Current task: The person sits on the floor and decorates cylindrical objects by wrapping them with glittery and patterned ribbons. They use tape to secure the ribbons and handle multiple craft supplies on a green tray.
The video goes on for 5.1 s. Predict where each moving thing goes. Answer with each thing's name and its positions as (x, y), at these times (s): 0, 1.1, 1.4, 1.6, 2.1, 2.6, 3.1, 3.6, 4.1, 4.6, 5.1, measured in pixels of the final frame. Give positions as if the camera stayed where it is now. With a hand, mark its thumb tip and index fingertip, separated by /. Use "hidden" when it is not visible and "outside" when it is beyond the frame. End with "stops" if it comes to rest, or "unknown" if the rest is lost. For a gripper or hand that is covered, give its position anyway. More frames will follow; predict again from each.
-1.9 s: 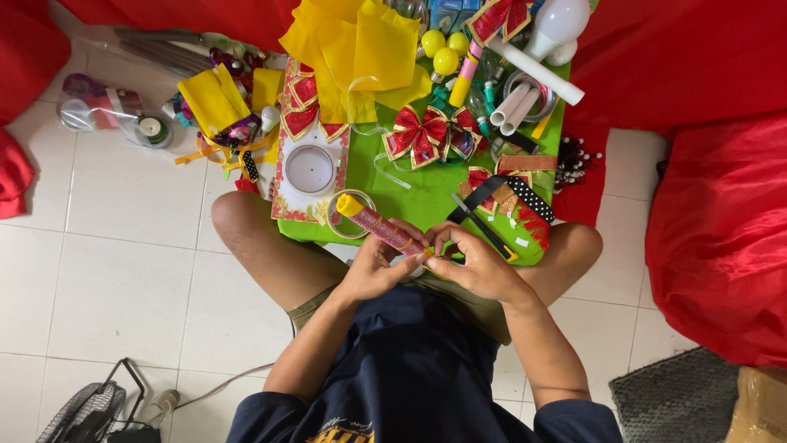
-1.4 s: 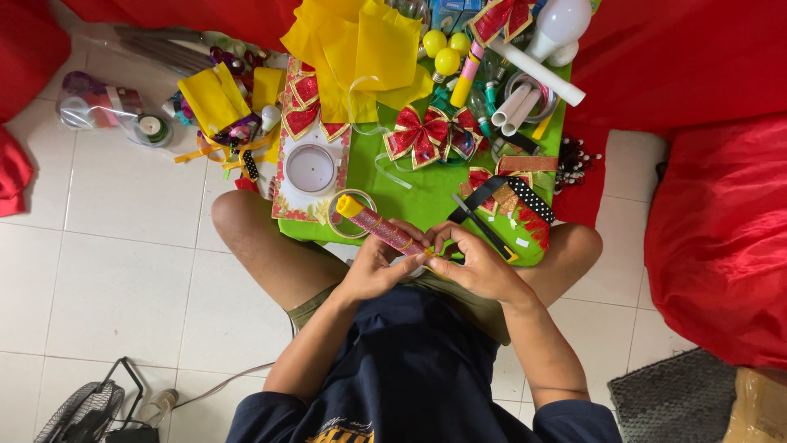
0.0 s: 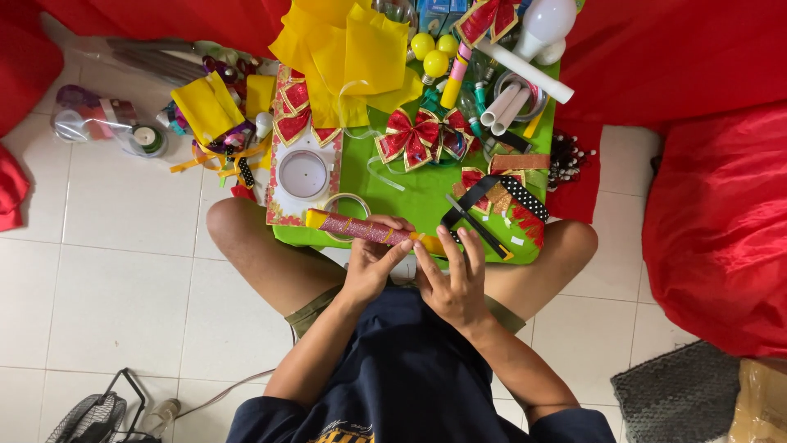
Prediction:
yellow tube wrapped in pink glitter ribbon: (375, 233) (377, 237) (382, 229) (389, 218) (402, 215) (407, 218) (393, 213) (374, 200) (363, 203) (363, 197) (381, 208)
left hand: (412, 243)/(400, 226) (412, 247)/(400, 231) (409, 246)/(400, 218) (408, 242)/(399, 203) (412, 230)/(415, 210) (406, 223)/(410, 212) (395, 222)/(401, 205) (369, 206)/(373, 195) (368, 216)/(361, 198) (368, 206)/(363, 188) (395, 223)/(392, 194)
right hand: (417, 259)/(412, 243) (418, 250)/(418, 232) (411, 267)/(420, 225) (429, 248)/(415, 232) (417, 264)/(415, 244) (423, 258)/(407, 252) (431, 242)/(416, 233) (426, 249)/(436, 233) (424, 232)/(424, 228) (435, 232)/(440, 221) (431, 238)/(424, 224)

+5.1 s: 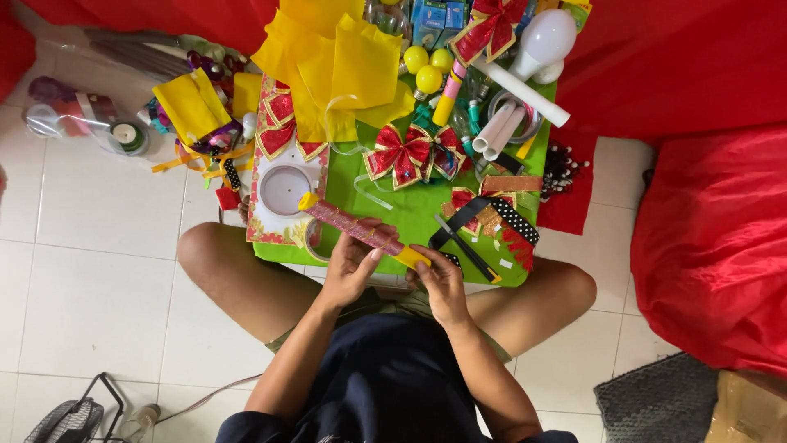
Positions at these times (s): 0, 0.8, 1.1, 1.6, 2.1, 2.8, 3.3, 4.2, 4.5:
yellow tube wrapped in pink glitter ribbon: (366, 233) (368, 251) (372, 241) (370, 230) (373, 229) (372, 231) (372, 228) stops
short black polka-dot ribbon: (505, 162) (505, 162) (505, 162) (505, 162) (505, 162) (502, 160) (512, 179) (523, 182) (522, 175)
left hand: (380, 251)/(377, 220) (391, 278)/(388, 233) (398, 260)/(397, 239) (399, 243)/(402, 226) stops
right hand: (417, 265)/(411, 248) (415, 282)/(410, 264) (417, 281)/(418, 256) (423, 267)/(430, 243) (447, 237)/(451, 217) (506, 162)/(513, 157) (520, 193)/(526, 190) (531, 182)/(533, 187) (531, 174)/(533, 180)

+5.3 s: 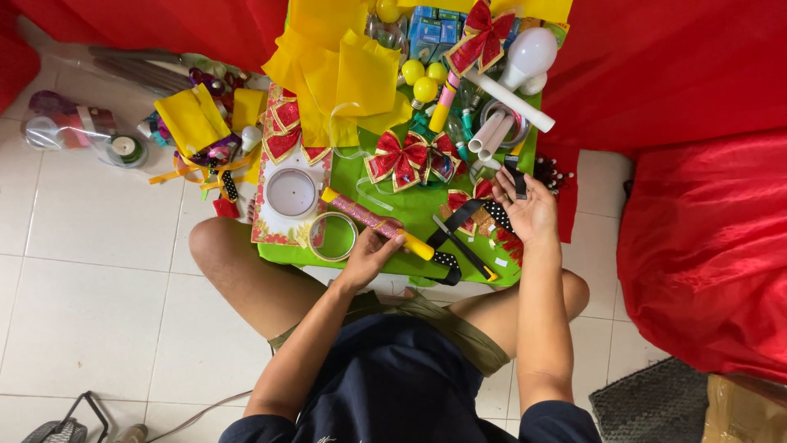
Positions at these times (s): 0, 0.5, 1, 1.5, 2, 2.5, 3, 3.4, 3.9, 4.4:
yellow tube wrapped in pink glitter ribbon: (378, 223) (378, 223) (378, 228) (381, 246) (372, 242) (372, 243) (379, 245) (376, 247) (374, 257) (373, 257)
short black polka-dot ribbon: (516, 177) (523, 176) (493, 228) (433, 248) (432, 247) (436, 265) (440, 269) (452, 265) (426, 250) (438, 252)
left hand: (403, 239)/(403, 225) (402, 239)/(402, 224) (404, 243)/(407, 232) (401, 269)/(403, 254) (380, 257)/(392, 251) (375, 255)/(390, 251) (391, 261)/(403, 248) (394, 261)/(401, 247) (401, 270)/(407, 249) (396, 272)/(400, 249)
right hand: (525, 175)/(515, 171) (537, 173)/(524, 171) (508, 227)/(506, 227) (450, 259)/(452, 251) (448, 272)/(448, 256) (447, 274)/(446, 262) (444, 270)/(446, 263) (463, 267)/(463, 261) (430, 258)/(430, 248) (453, 272)/(449, 259)

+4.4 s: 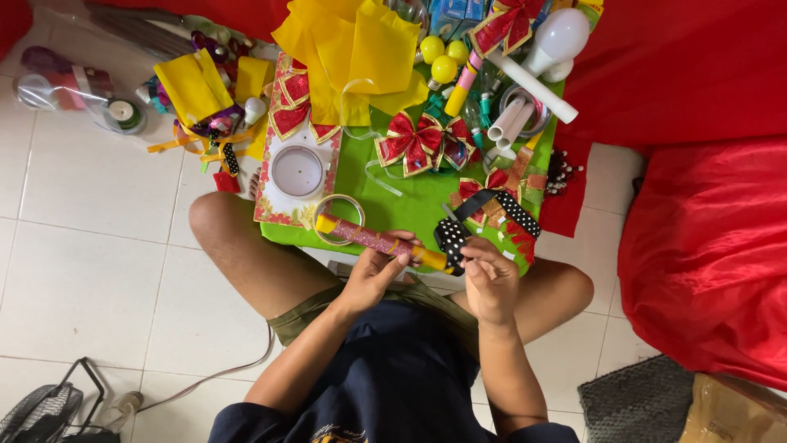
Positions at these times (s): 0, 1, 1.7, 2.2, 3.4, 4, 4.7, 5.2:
yellow tube wrapped in pink glitter ribbon: (384, 244) (386, 247) (398, 234) (406, 227) (414, 225) (417, 219) stops
short black polka-dot ribbon: (451, 242) (452, 263) (461, 269) (458, 259) (456, 273) (435, 263) stops
left hand: (407, 261)/(412, 237) (403, 265)/(407, 260) (396, 256)/(405, 227) (402, 264)/(405, 223) (415, 273)/(408, 220) (419, 274)/(407, 216) (402, 270)/(411, 218) (403, 253)/(410, 217)
right hand: (465, 264)/(461, 250) (476, 273)/(480, 267) (478, 279)/(485, 273) (472, 274)/(474, 247) (463, 282)/(467, 277) (428, 267)/(430, 254) (422, 261)/(425, 247) (420, 261)/(424, 249)

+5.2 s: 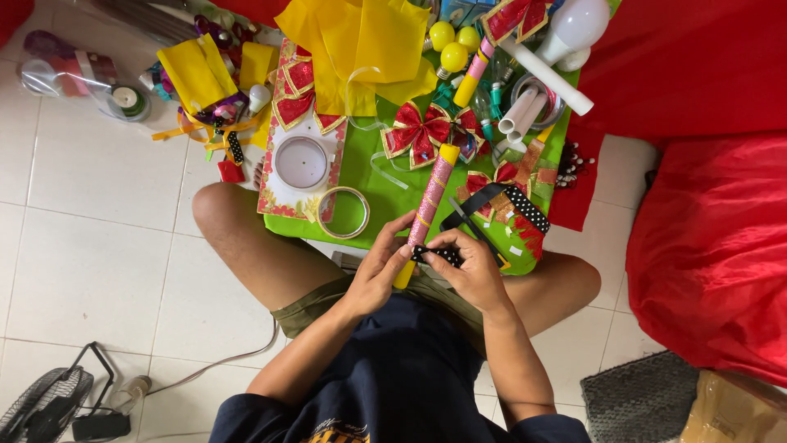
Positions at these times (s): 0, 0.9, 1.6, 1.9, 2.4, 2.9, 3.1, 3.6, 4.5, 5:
yellow tube wrapped in pink glitter ribbon: (425, 215) (424, 215) (415, 211) (412, 211) (410, 218) (413, 220) (409, 224) (408, 246) stops
left hand: (407, 248)/(415, 211) (417, 251)/(415, 210) (407, 242)/(407, 209) (403, 243)/(404, 211) (411, 247)/(411, 214) (414, 251)/(415, 219) (413, 251)/(417, 220) (419, 264)/(423, 238) stops
right hand: (424, 256)/(428, 244) (423, 255)/(426, 243) (425, 250)/(429, 239) (428, 248)/(433, 235) (441, 251)/(445, 236) (443, 251)/(449, 236) (447, 247)/(450, 235) (454, 238)/(453, 228) (439, 241)/(443, 233) (442, 229)/(439, 230)

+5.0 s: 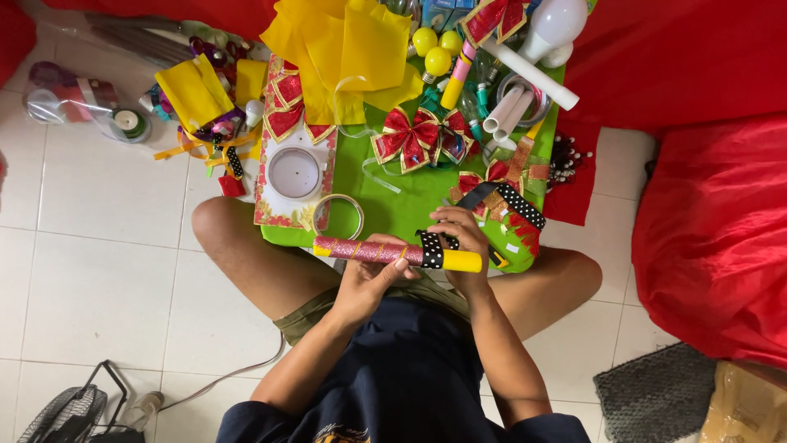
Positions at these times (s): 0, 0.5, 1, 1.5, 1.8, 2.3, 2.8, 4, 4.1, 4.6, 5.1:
yellow tube wrapped in pink glitter ribbon: (397, 253) (390, 241) (389, 237) (391, 241) (389, 240) (396, 245) (399, 248) (401, 254) (401, 258) (409, 270) (405, 266)
left hand: (409, 261)/(409, 243) (399, 247)/(394, 229) (397, 244)/(394, 225) (402, 249)/(399, 231) (401, 248)/(398, 229) (408, 252)/(401, 234) (410, 256)/(403, 237) (420, 264)/(410, 245) (423, 264)/(411, 246) (429, 272)/(422, 258) (427, 268)/(419, 255)
right hand: (431, 231)/(427, 232) (413, 253)/(411, 253) (418, 252)/(418, 265) (426, 250)/(418, 257) (438, 249)/(426, 253) (433, 249)/(426, 255) (435, 245)/(434, 253) (435, 245)/(437, 233) (435, 245)/(434, 231) (440, 238)/(433, 231) (439, 239)/(428, 230)

